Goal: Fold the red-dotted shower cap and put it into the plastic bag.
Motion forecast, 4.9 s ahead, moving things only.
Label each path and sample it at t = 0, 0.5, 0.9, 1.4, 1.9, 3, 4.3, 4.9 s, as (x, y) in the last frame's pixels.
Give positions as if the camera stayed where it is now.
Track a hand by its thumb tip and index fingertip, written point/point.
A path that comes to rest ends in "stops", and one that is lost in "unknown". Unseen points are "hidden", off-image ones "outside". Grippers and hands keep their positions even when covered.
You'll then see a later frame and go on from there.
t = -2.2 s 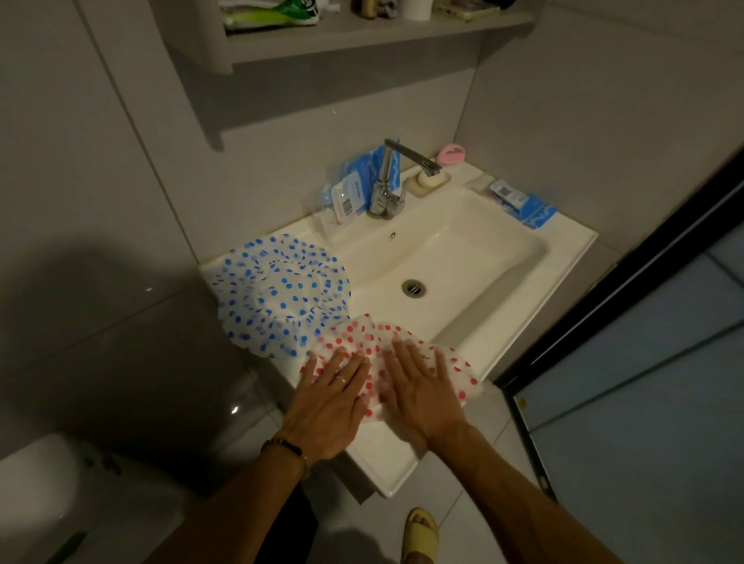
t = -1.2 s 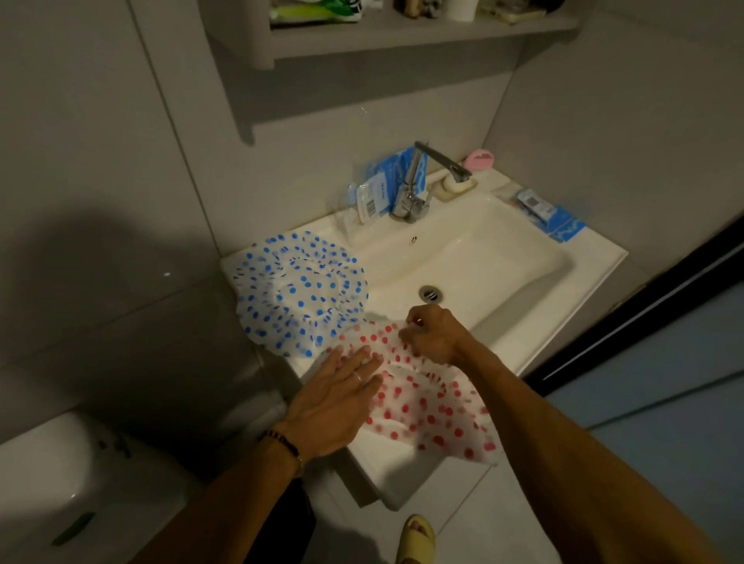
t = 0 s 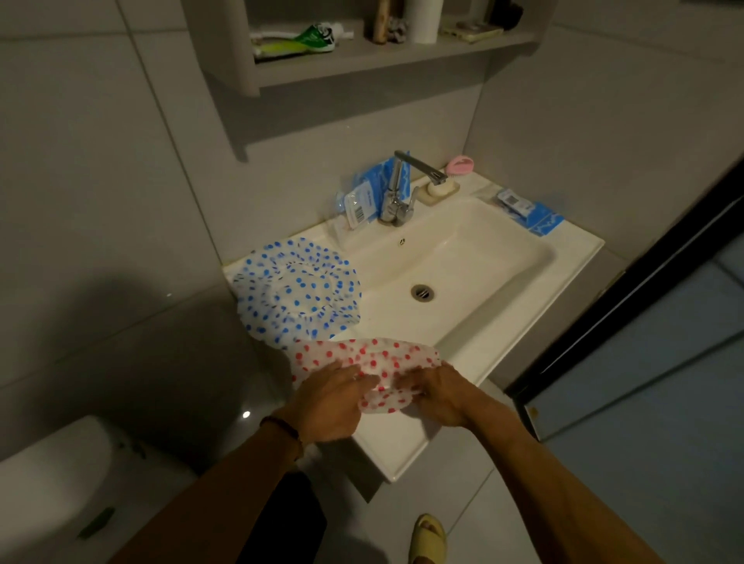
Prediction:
red-dotted shower cap: (372, 367) (370, 381) (382, 377) (380, 372) (374, 373) (405, 374) (403, 371) (399, 358)
left hand: (362, 401)/(379, 375) (347, 386)/(346, 355) (361, 385)/(362, 353) (358, 384)/(355, 356) (353, 395)/(351, 362) (402, 387)/(407, 371) (386, 381)/(379, 366) (386, 401)/(389, 377)
right hand: (404, 393)/(392, 379) (406, 370)/(410, 378) (430, 356)/(437, 366) (367, 381)/(373, 348) (362, 374)/(368, 343) (422, 400)/(419, 357) (418, 384)/(421, 390) (392, 391)/(394, 357)

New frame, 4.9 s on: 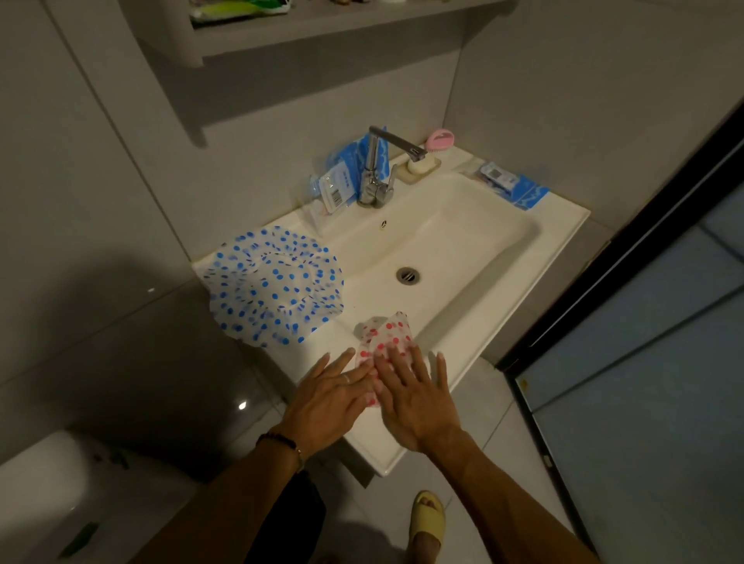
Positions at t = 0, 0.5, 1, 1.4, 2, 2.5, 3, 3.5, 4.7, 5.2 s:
red-dotted shower cap: (385, 349) (384, 350) (389, 351) (385, 356) (384, 342) (384, 358) (382, 355) (378, 361) stops
left hand: (373, 394)/(375, 369) (373, 400)/(377, 367) (359, 410)/(373, 382) (366, 379)/(365, 378) (364, 386)/(378, 358) (366, 390)/(368, 375) (374, 401)/(374, 362) (365, 375)/(367, 362) (367, 384)/(370, 359) (376, 392)/(368, 366)
right hand: (379, 384)/(379, 347) (376, 386)/(378, 350) (386, 413)/(385, 392) (408, 382)/(406, 371) (378, 388)/(379, 363) (405, 384)/(403, 359) (396, 412)/(397, 374) (400, 367)/(399, 369) (407, 384)/(407, 360) (393, 392)/(390, 369)

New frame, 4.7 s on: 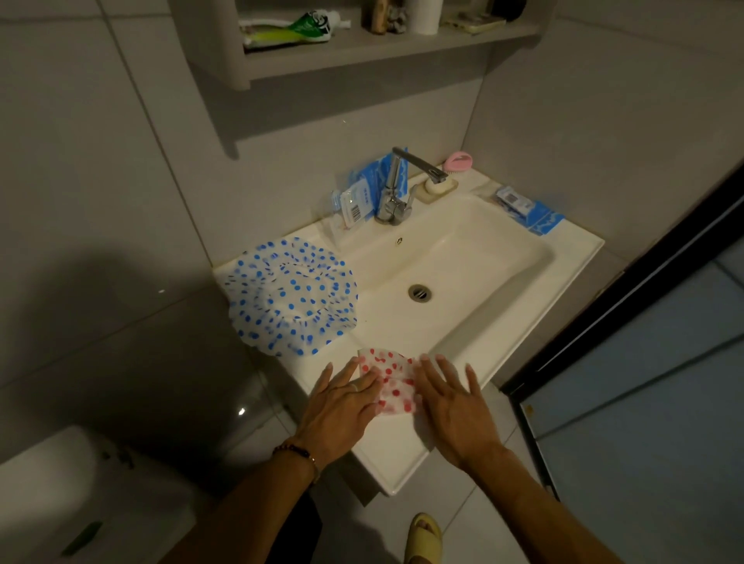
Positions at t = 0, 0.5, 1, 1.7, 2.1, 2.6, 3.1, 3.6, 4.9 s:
red-dotted shower cap: (389, 380) (387, 377) (384, 400) (381, 399) (375, 400) (384, 396) (410, 340) (409, 257) (438, 255)
clear and blue plastic bag: (359, 200) (359, 200) (359, 200) (359, 200) (359, 200) (359, 200) (359, 200) (359, 200) (414, 312)
left hand: (379, 399)/(382, 375) (387, 409)/(380, 381) (369, 391)/(368, 376) (357, 405)/(359, 386) (364, 410)/(364, 381) (374, 411)/(367, 374) (390, 336)/(390, 332) (385, 246)/(375, 237) (393, 262)/(408, 267)
right hand: (418, 403)/(418, 378) (403, 410)/(401, 386) (392, 398)/(390, 383) (400, 405)/(396, 368) (387, 407)/(387, 369) (403, 383)/(409, 392) (426, 339)/(424, 327) (417, 250)/(420, 246) (446, 249)/(443, 249)

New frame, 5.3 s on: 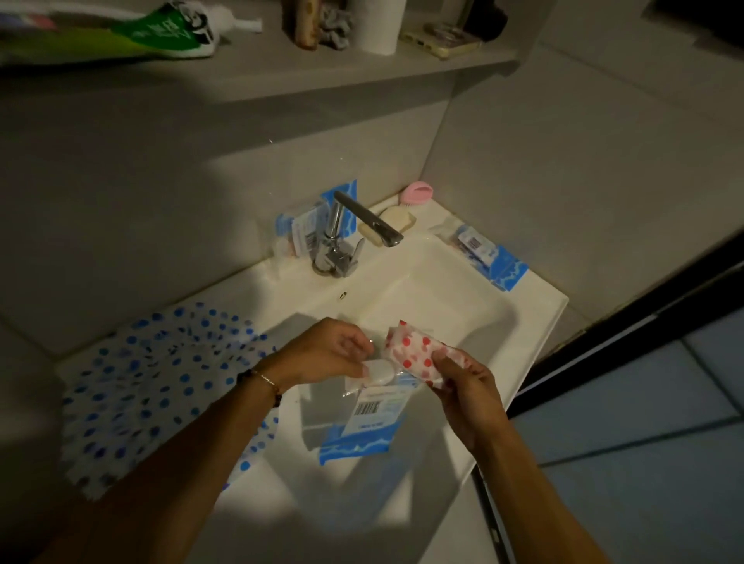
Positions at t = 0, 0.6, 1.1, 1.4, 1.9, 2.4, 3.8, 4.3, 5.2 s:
red-dotted shower cap: (421, 355) (430, 336) (428, 333) (416, 341) (425, 349) (414, 367) (397, 414) (407, 403) hidden
clear and blue plastic bag: (372, 413) (366, 377) (354, 403) (349, 417) (348, 390) (351, 401) (393, 422) (404, 409) (501, 309)
left hand: (366, 375)/(372, 353) (372, 348)/(382, 350) (378, 339)/(383, 335) (374, 338)/(381, 336) (378, 334)/(381, 330) (396, 362)/(412, 328) (391, 332)/(400, 320) (417, 340)/(409, 334) (468, 290)/(471, 282)
right hand: (433, 357)/(424, 350) (439, 335)/(432, 334) (448, 329)/(438, 334) (429, 336)/(423, 342) (437, 339)/(432, 342) (423, 352)/(415, 348) (444, 345)/(432, 337) (424, 343)/(443, 325) (475, 313)/(508, 277)

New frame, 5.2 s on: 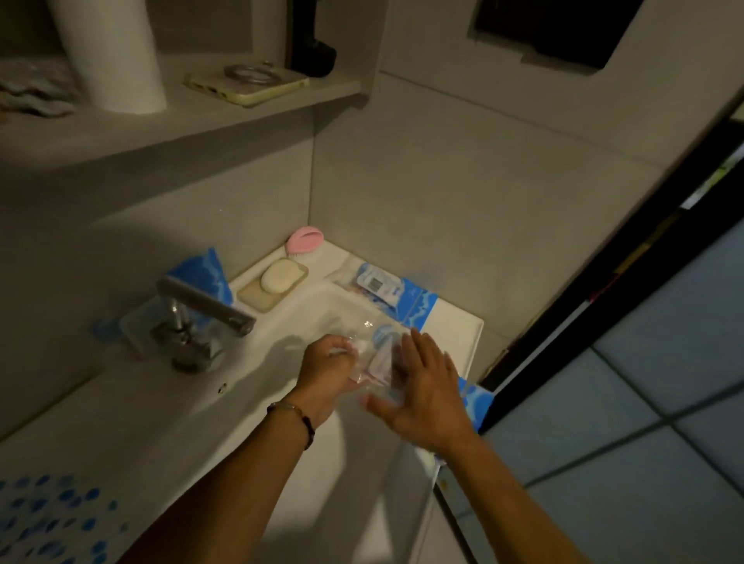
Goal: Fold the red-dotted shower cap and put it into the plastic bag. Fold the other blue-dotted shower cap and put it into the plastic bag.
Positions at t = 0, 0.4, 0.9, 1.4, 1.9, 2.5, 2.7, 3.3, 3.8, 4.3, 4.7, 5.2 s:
blue-dotted shower cap: (52, 521) (52, 521) (52, 521) (52, 521) (52, 521) (111, 477) (161, 492) (194, 524) (189, 530) (202, 533) (203, 537) (203, 544)
clear and blue plastic bag: (401, 370) (416, 289) (399, 286) stops
left hand: (361, 357)/(361, 347) (371, 272)/(374, 256) (382, 289)/(382, 261) (357, 338)/(350, 319) (262, 551)/(250, 497) outside outside outside outside outside outside outside
right hand: (364, 394)/(401, 332) (423, 322)/(423, 283) (389, 300)/(409, 277) (386, 327)/(404, 294) (295, 483)/(314, 422) outside outside outside outside outside outside outside

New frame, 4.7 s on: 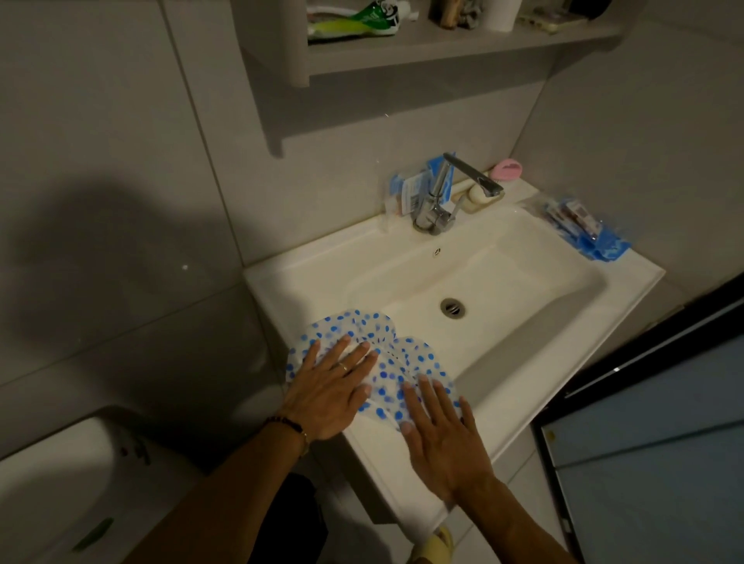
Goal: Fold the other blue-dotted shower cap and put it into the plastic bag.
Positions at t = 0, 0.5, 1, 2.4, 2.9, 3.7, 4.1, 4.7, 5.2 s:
blue-dotted shower cap: (372, 366) (371, 371) (392, 388) (357, 356) (361, 361) (372, 373) (368, 379) (370, 378) (386, 387)
left hand: (370, 381)/(375, 346) (377, 391)/(376, 348) (370, 399)/(386, 361) (332, 409)/(352, 365) (339, 341)/(337, 326) (366, 366)/(368, 334) (366, 369)/(366, 331) (374, 382)/(355, 326) (374, 378)/(363, 318)
right hand: (404, 419)/(409, 380) (406, 403)/(418, 366) (387, 337)/(391, 339) (374, 401)/(366, 378) (400, 367)/(402, 374) (377, 381)/(388, 364) (399, 403)/(406, 367) (396, 404)/(404, 366) (392, 372)/(403, 378)

